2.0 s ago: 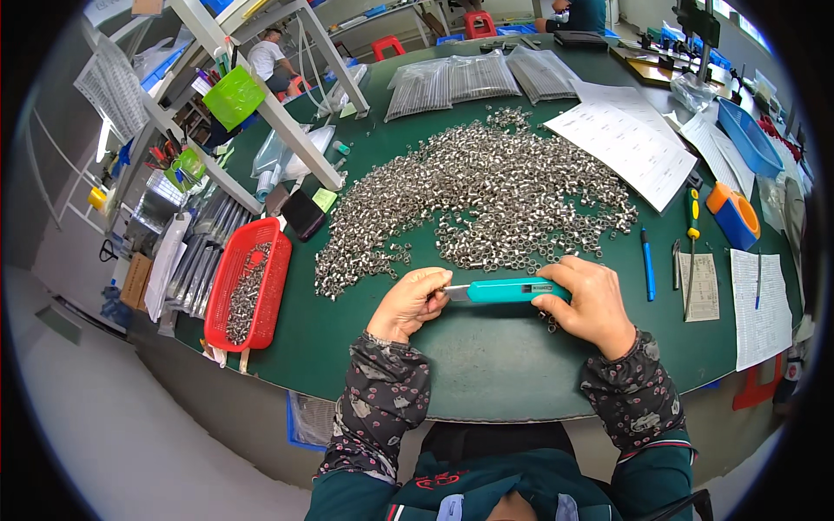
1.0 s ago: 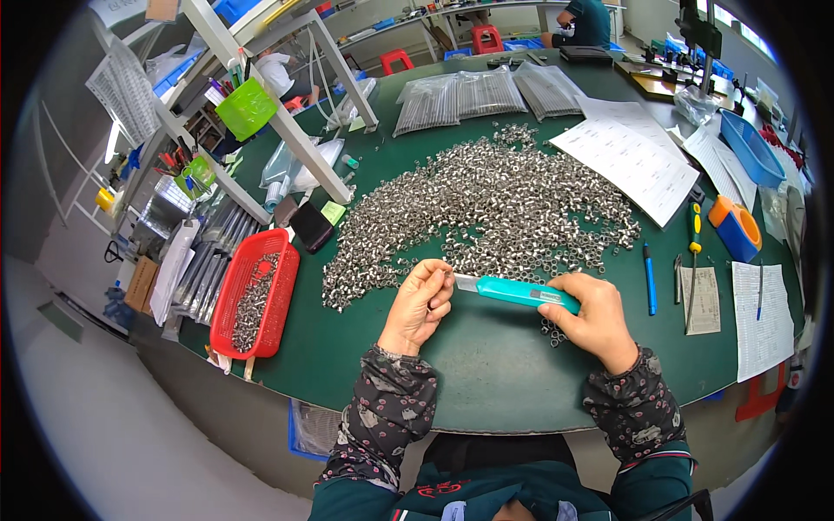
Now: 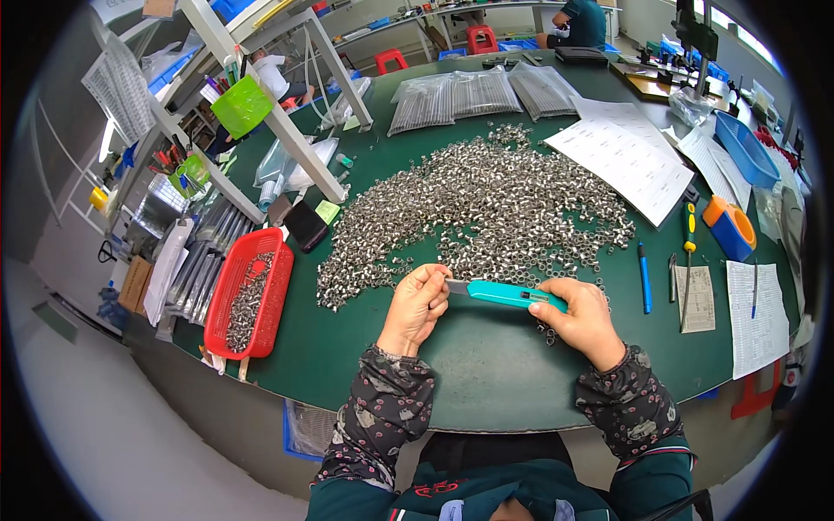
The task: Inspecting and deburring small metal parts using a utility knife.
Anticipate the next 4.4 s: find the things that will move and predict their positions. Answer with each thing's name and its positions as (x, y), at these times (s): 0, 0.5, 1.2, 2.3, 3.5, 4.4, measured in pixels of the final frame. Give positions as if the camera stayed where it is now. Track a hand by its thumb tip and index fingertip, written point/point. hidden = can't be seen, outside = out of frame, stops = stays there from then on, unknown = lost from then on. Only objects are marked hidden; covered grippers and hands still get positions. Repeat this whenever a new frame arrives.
teal utility knife: (509, 294) (511, 291) (514, 310) (507, 294) (509, 292) (536, 246)
left hand: (439, 273)/(446, 273) (438, 271)/(446, 275) (430, 265)/(443, 259) (432, 267)/(439, 269) (438, 269)/(443, 259) (468, 278)/(470, 288)
right hand: (533, 309)/(540, 297) (537, 306)/(546, 290) (539, 322)/(543, 305) (528, 311)/(539, 306) (530, 309)/(538, 302) (551, 272)/(563, 265)

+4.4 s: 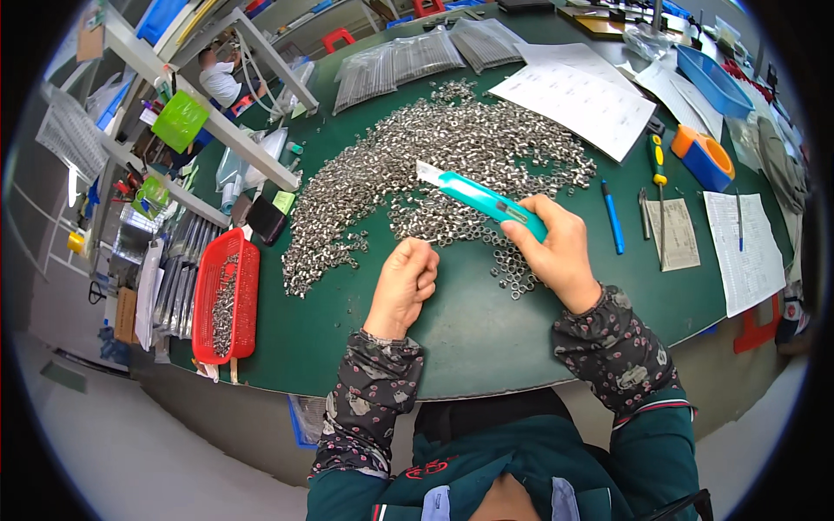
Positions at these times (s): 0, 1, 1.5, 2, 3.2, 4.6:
teal utility knife: (485, 201) (481, 207) (483, 210) (482, 217) (471, 248) (469, 247)
small metal ring: hidden hidden (498, 272) (440, 243) (409, 237) (405, 231)
left hand: (423, 244)/(427, 254) (500, 283)/(500, 272) (498, 282)/(496, 273) (440, 250)/(444, 246) (402, 236)/(407, 230) (392, 232)/(398, 226)
right hand: (505, 226)/(518, 216) (504, 232)/(518, 221) (506, 235)/(520, 223) (504, 238)/(518, 227) (494, 262)/(507, 251) (493, 265)/(511, 256)

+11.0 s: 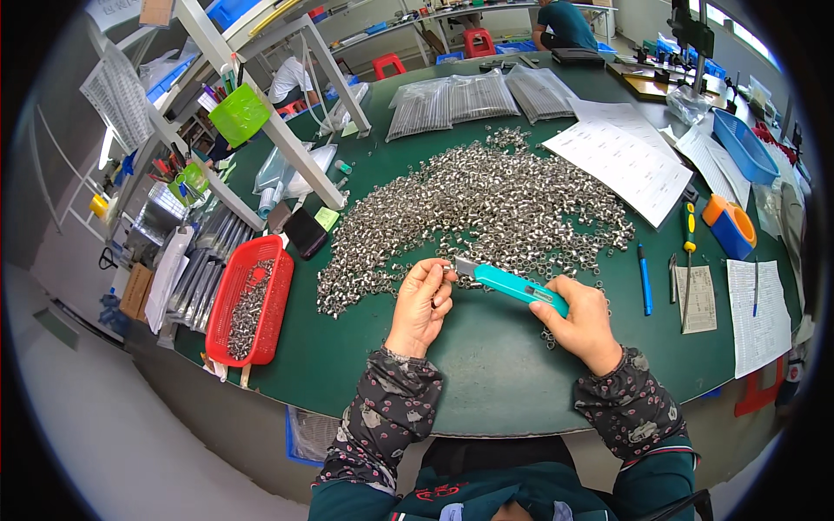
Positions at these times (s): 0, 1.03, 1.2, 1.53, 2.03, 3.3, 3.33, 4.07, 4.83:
teal utility knife: (513, 287) (509, 299) (510, 298) (511, 296) (512, 295) (518, 295) (516, 298) (518, 292) (547, 244)
left hand: (435, 267)/(444, 263) (435, 266)/(450, 268) (438, 267)/(453, 272) (442, 265)/(452, 277) (443, 265)/(451, 281) (434, 267)/(447, 271) (430, 265)/(444, 267) (431, 266)/(441, 263) (445, 273)/(457, 282)
right hand: (534, 307)/(550, 301) (527, 318)/(539, 312) (530, 316)/(542, 309) (533, 313)/(547, 303) (537, 310)/(551, 298) (551, 308)/(558, 294) (551, 309)/(558, 295) (538, 312)/(549, 297) (564, 271)/(571, 267)

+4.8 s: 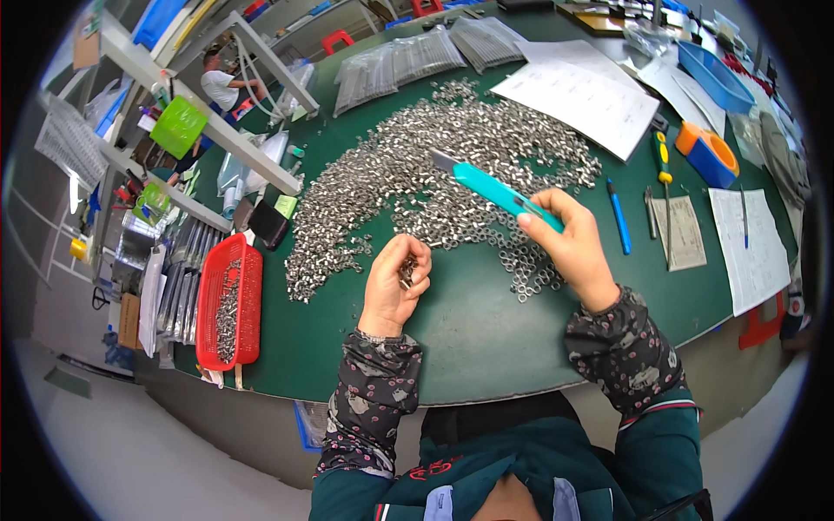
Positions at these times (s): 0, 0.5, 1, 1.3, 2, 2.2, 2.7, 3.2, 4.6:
teal utility knife: (499, 194) (490, 203) (488, 210) (488, 207) (473, 255) (471, 256) (472, 257) (472, 257) (473, 263)
small metal ring: hidden hidden hidden (482, 280) (403, 239) (404, 242) (405, 248) (405, 250) (407, 270)
left hand: (400, 241)/(412, 248) (510, 297)/(503, 288) (491, 289)/(484, 279) (481, 280)/(472, 271) (390, 239)/(399, 234) (391, 239)/(403, 236) (392, 239)/(407, 243) (391, 236)/(404, 248) (406, 247)/(400, 275)
right hand: (522, 220)/(531, 215) (511, 229)/(519, 221) (511, 233)/(520, 226) (509, 231)/(519, 224) (495, 269)/(502, 253) (494, 272)/(501, 257) (496, 271)/(502, 254) stops

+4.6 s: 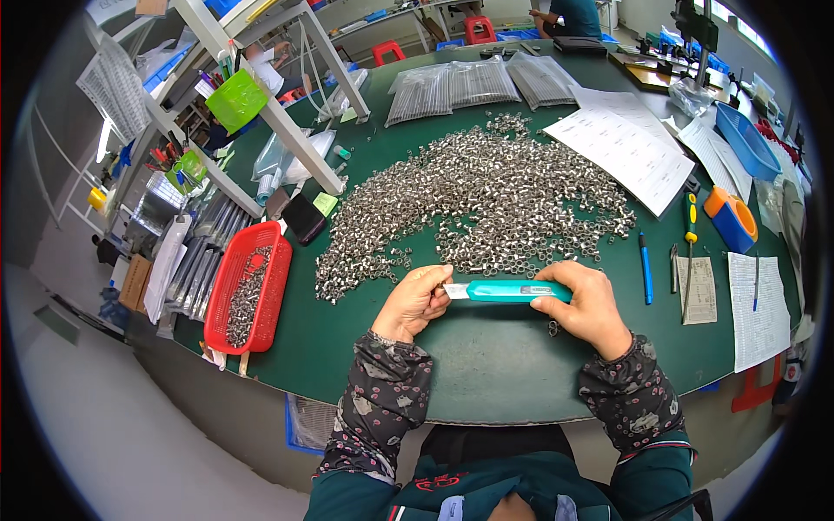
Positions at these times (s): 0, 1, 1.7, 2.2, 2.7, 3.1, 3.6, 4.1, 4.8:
teal utility knife: (511, 290) (517, 283) (510, 283) (509, 281) (511, 315) (509, 329) (515, 280) (510, 280) (515, 273)
small metal ring: (444, 287) (456, 285) (445, 262) (444, 265) (434, 256) (435, 252) (441, 257) (445, 264) (445, 254)
left hand: (447, 264)/(437, 291) (455, 271)/(450, 292) (436, 258)/(440, 253) (435, 256)/(443, 259) (423, 249)/(438, 253) (423, 249)/(436, 245) (429, 253)/(440, 251) (437, 258)/(445, 258) (433, 254)/(442, 250)
right hand: (535, 304)/(542, 282) (555, 294)/(557, 273) (532, 301)/(537, 289) (532, 297)/(543, 280) (540, 326)/(543, 298) (535, 336)/(536, 313) (536, 299)/(545, 282) stops

